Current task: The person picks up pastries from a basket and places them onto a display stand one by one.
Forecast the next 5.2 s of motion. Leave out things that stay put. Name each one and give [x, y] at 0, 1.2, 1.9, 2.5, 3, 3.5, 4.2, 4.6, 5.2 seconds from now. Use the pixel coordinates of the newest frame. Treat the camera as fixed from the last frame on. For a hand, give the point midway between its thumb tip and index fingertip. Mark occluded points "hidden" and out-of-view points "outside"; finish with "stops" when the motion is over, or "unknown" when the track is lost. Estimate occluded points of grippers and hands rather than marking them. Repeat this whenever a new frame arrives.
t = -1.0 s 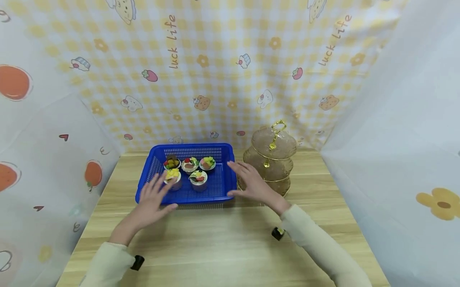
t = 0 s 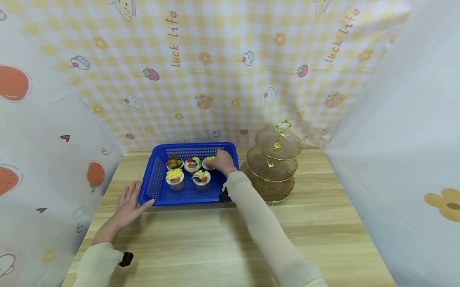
cupcake with pink, yellow and green toppings: [210, 163] [209, 163] [210, 163] [209, 152] [211, 145] [232, 143] [284, 140] [287, 144] [284, 145]
right hand: [206, 157] [206, 164] [209, 160] [205, 151] [206, 143] [228, 142] [281, 139] stops

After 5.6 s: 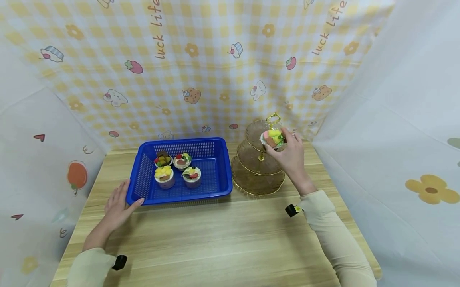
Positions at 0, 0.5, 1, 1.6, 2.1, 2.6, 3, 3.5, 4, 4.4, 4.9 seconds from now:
right hand: [271, 136] [271, 136] [271, 138] [276, 137] [270, 145] [224, 163] [199, 150] [187, 145] [183, 153] [179, 157] [181, 159]

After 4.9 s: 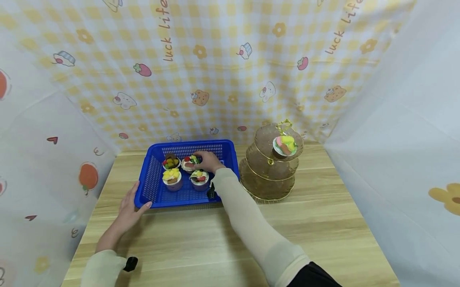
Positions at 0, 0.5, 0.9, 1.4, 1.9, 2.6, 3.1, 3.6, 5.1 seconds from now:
white cupcake with strawberry and green toppings: [191, 163] [191, 163] [192, 163] [191, 163] [193, 156] [199, 155] [216, 163] [245, 165] [267, 165]
right hand: [189, 161] [188, 162] [189, 163] [188, 164] [189, 157] [196, 157] [214, 165] [243, 166] [264, 165]

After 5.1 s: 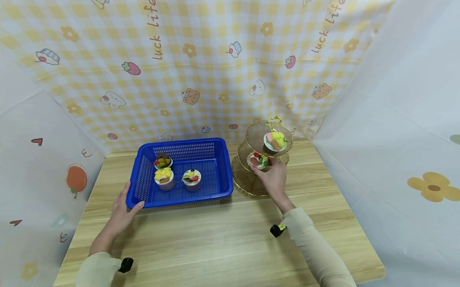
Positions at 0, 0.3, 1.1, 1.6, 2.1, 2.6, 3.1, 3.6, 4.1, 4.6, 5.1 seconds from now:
right hand: [256, 162] [256, 163] [260, 171] [232, 177] [205, 162] [181, 152] [167, 152] [166, 158] [166, 159] stops

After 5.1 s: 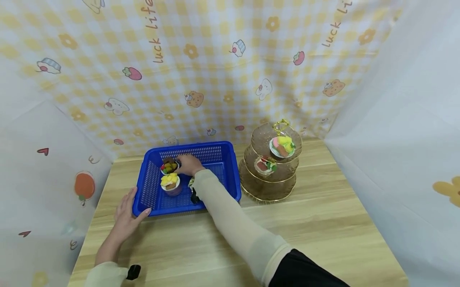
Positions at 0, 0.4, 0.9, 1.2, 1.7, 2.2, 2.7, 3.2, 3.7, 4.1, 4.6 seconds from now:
chocolate cupcake with fruit toppings: [170, 167] [170, 166] [169, 167] [169, 166] [171, 160] [171, 154] [182, 155] [206, 170] [250, 189] [284, 185] [293, 170]
right hand: [170, 166] [169, 168] [168, 170] [169, 171] [170, 164] [170, 157] [181, 157] [206, 172] [252, 191] [287, 187] [295, 173]

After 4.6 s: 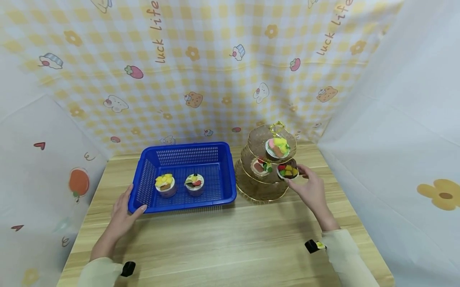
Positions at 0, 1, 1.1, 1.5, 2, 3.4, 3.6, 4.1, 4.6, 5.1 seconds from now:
right hand: [289, 174] [281, 163] [281, 163] [280, 166] [284, 166] [188, 164] [177, 160] [161, 166] [162, 175] [165, 177]

